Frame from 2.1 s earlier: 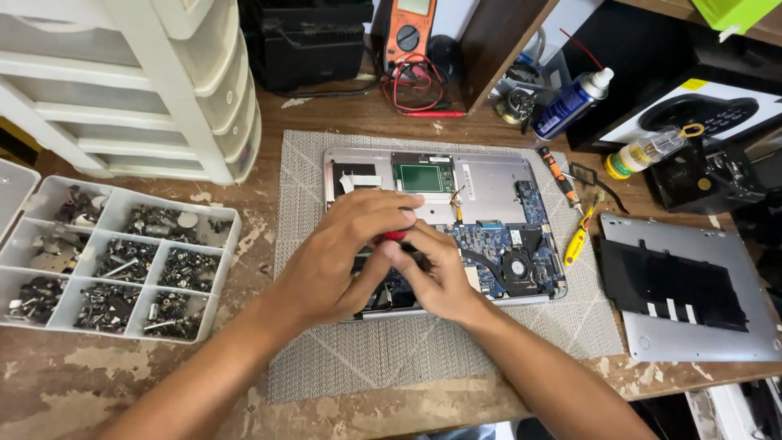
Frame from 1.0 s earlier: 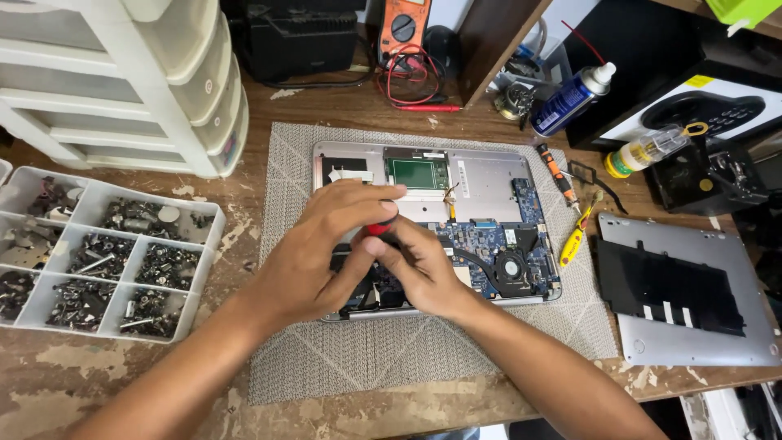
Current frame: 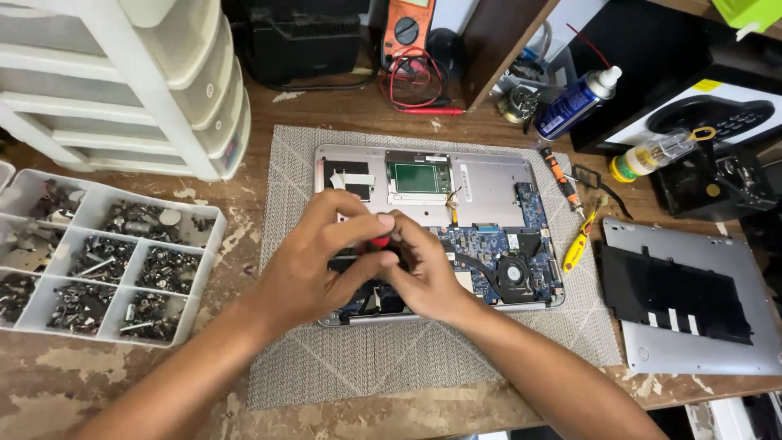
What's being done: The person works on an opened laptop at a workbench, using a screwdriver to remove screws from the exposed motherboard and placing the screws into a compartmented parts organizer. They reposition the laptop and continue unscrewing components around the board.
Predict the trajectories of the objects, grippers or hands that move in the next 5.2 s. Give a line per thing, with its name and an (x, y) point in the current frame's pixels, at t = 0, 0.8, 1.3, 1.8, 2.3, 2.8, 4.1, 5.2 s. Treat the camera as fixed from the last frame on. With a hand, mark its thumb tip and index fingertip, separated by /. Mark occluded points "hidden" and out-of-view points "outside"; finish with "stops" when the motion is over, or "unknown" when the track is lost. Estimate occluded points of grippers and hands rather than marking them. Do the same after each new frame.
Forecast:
red and black screwdriver: (380, 242) (380, 234) (376, 245) (371, 247) (394, 215) (437, 191) stops
left hand: (393, 260)/(392, 225) (388, 243)/(397, 216) (391, 254)/(393, 225) (391, 262)/(373, 229) (366, 237)/(356, 172) (352, 266)/(354, 260) (354, 261)/(353, 248) (361, 249)/(356, 242)
right hand: (374, 256)/(369, 249) (380, 255)/(362, 240) (367, 270)/(362, 239) (370, 255)/(369, 241) (381, 239)/(368, 226) (422, 208)/(415, 196) stops

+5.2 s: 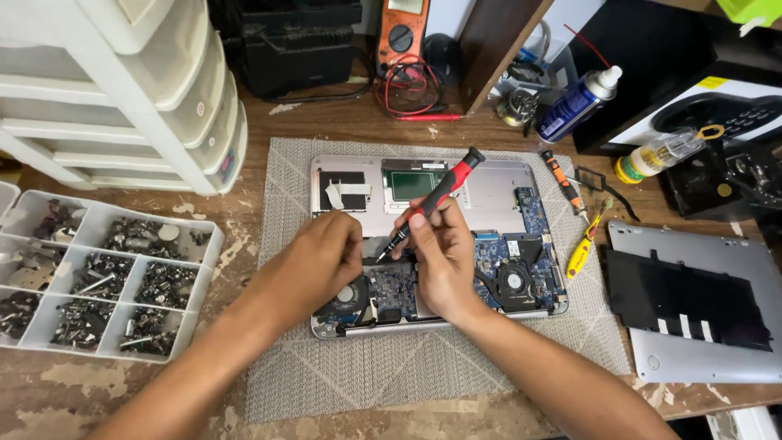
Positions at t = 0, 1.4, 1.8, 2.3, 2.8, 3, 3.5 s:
red and black screwdriver: (431, 203) (431, 205) (371, 280) (353, 291) (341, 301) (340, 319) (347, 312)
left hand: (359, 261)/(355, 254) (339, 228)/(358, 223) (341, 266)/(361, 227) (363, 311)/(368, 293) (353, 325)/(343, 328) (339, 332)/(326, 336) (351, 330)/(336, 332)
right hand: (420, 216)/(414, 205) (418, 221)/(416, 208) (343, 302)/(350, 286) (327, 305)/(328, 292) (322, 310)/(332, 310) (309, 307)/(319, 302) (324, 323)/(326, 322)

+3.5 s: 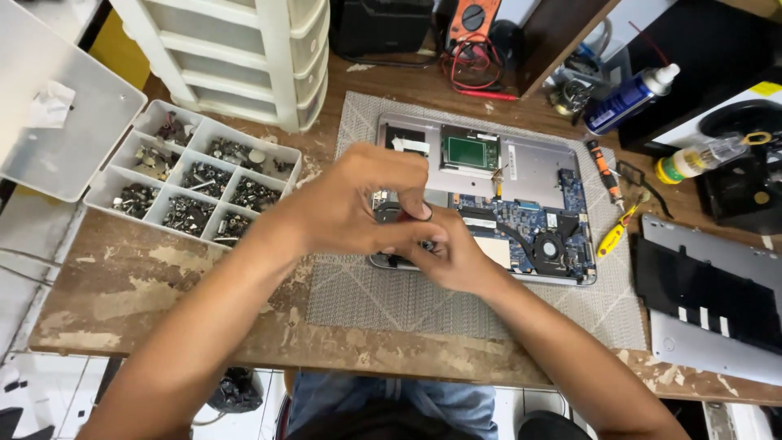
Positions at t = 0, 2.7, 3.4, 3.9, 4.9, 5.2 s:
red and black screwdriver: (422, 226) (406, 220) (403, 209) (398, 213) stops
left hand: (436, 227)/(423, 227) (409, 355)/(391, 364) (422, 217)/(420, 198) (426, 226)/(423, 203) (431, 226)/(429, 196) (428, 236)/(422, 201)
right hand: (390, 243)/(393, 242) (399, 234)/(432, 189) (389, 238)/(391, 208) (377, 243)/(382, 219) (389, 234)/(375, 231) (384, 242)/(383, 223)

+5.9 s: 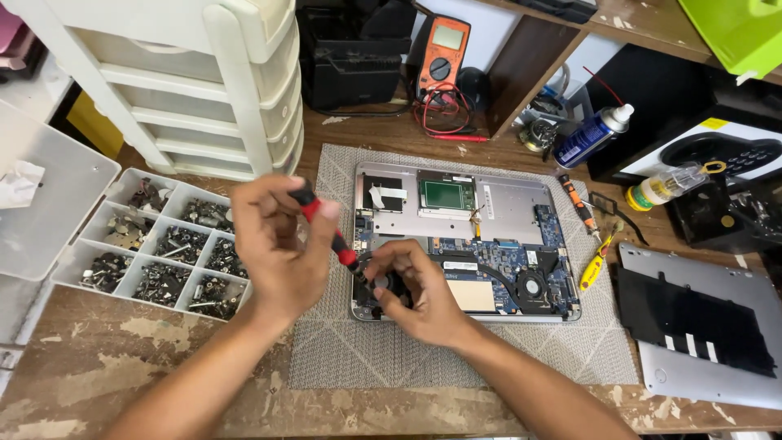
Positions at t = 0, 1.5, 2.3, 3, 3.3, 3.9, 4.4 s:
red and black screwdriver: (331, 232) (343, 239) (526, 225) (610, 232) (599, 234) stops
opened laptop with exposed motherboard: (463, 242) (463, 242) (463, 242) (451, 251) (442, 244) (430, 235) (438, 230)
left hand: (328, 204)/(297, 183) (356, 206)/(345, 183) (533, 246)/(507, 174) (523, 336)/(543, 241) (508, 325)/(524, 231) (499, 311)/(520, 243) (516, 300)/(506, 236)
right hand: (378, 290)/(376, 257) (408, 231)/(400, 234) (520, 258)/(529, 226) (588, 241)/(655, 178) (582, 241)/(645, 178) (579, 253)/(627, 211) (575, 249)/(625, 215)

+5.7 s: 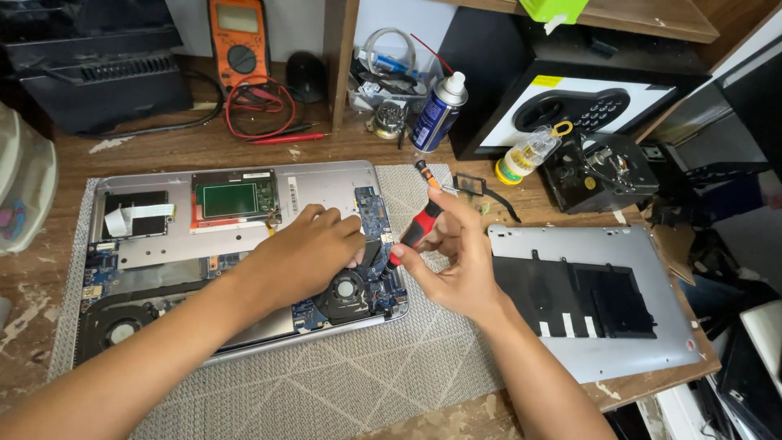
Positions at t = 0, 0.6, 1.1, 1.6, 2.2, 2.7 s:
red and black screwdriver: (414, 233) (421, 230) (422, 228) (422, 227) (432, 222) (423, 227)
left hand: (351, 262)/(349, 257) (359, 255)/(369, 249) (367, 281)/(358, 275) (365, 269)/(373, 268) (382, 282)/(397, 265) (378, 325)/(376, 310)
right hand: (408, 247)/(440, 193) (412, 241)/(450, 182) (411, 240)/(452, 178) (413, 237)/(453, 175) (430, 222)/(475, 164) (406, 236)/(445, 179)

